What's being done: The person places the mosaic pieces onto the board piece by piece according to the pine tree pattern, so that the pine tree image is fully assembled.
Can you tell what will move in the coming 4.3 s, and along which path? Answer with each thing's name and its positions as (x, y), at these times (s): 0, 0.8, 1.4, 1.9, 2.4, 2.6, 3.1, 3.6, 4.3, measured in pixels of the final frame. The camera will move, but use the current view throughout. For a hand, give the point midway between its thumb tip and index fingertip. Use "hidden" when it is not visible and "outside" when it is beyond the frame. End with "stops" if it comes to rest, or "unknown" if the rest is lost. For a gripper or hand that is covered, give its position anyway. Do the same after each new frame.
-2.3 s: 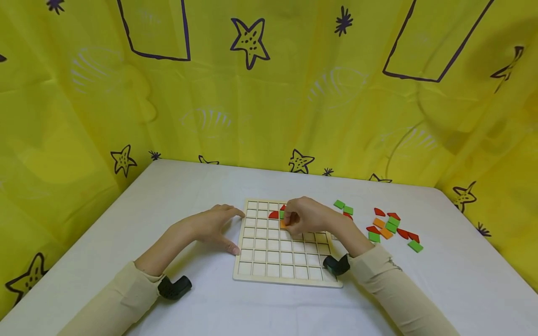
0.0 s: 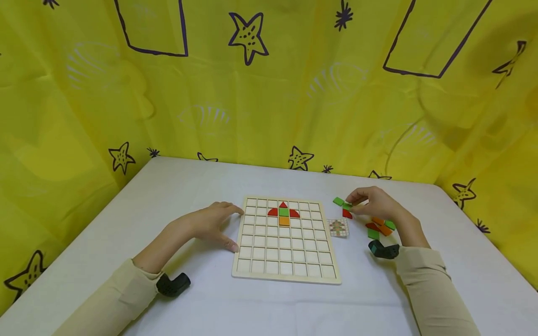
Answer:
green square tile: (347, 206) (347, 206) (342, 201) (324, 204) (304, 214) (300, 217) (297, 222) stops
right hand: (354, 208) (353, 210) (349, 206) (332, 209) (312, 218) (308, 222) (305, 225) (301, 225) (332, 219)

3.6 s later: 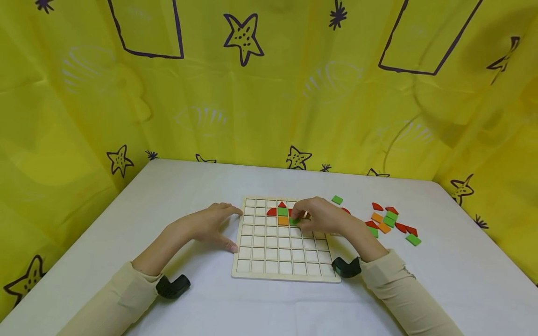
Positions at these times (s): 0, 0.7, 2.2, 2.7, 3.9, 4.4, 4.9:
green square tile: (374, 232) (374, 232) (374, 232) (372, 232) (354, 220) (331, 215) (308, 214)
right hand: (300, 225) (330, 217) (380, 239) (375, 239) (363, 225) (338, 221) (315, 218)

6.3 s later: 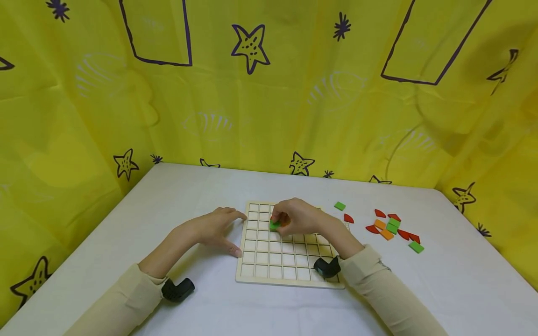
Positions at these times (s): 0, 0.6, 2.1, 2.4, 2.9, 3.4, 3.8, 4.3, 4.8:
right hand: (280, 228) (280, 229) (327, 218) (339, 216) (348, 218) (348, 220) (349, 219) (349, 218) (348, 212)

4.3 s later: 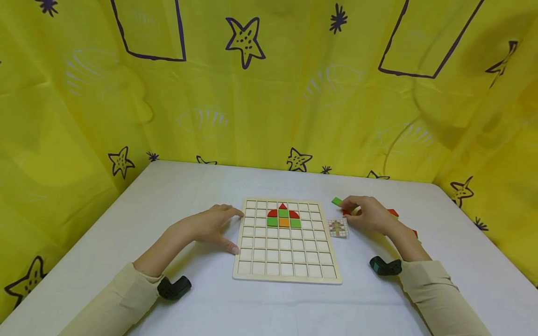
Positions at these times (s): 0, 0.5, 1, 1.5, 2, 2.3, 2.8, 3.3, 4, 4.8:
red quarter-circle tile: (346, 213) (346, 208) (336, 202) (320, 208) (308, 218) (305, 221) stops
right hand: (347, 214) (345, 209) (336, 204) (320, 210) (307, 222) (306, 225) (307, 225) (325, 214) (362, 220) (373, 229)

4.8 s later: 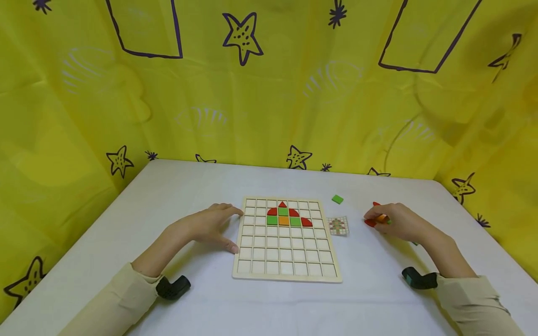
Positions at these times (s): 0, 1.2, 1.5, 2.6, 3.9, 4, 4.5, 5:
red quarter-circle tile: (370, 222) (369, 229) (368, 230) (352, 220) (302, 206) (298, 207) (277, 212) (264, 219)
right hand: (374, 227) (368, 226) (372, 232) (362, 225) (310, 212) (307, 212) (287, 215) (275, 223)

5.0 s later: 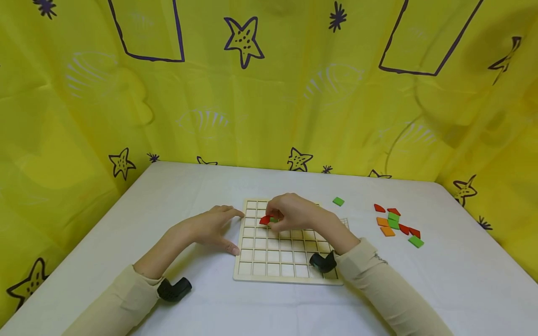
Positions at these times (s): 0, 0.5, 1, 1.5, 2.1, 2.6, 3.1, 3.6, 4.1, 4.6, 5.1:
right hand: (275, 225) (271, 226) (270, 226) (268, 222) (290, 211) (319, 200) (339, 200) (342, 205) (344, 205) (349, 206) (346, 209)

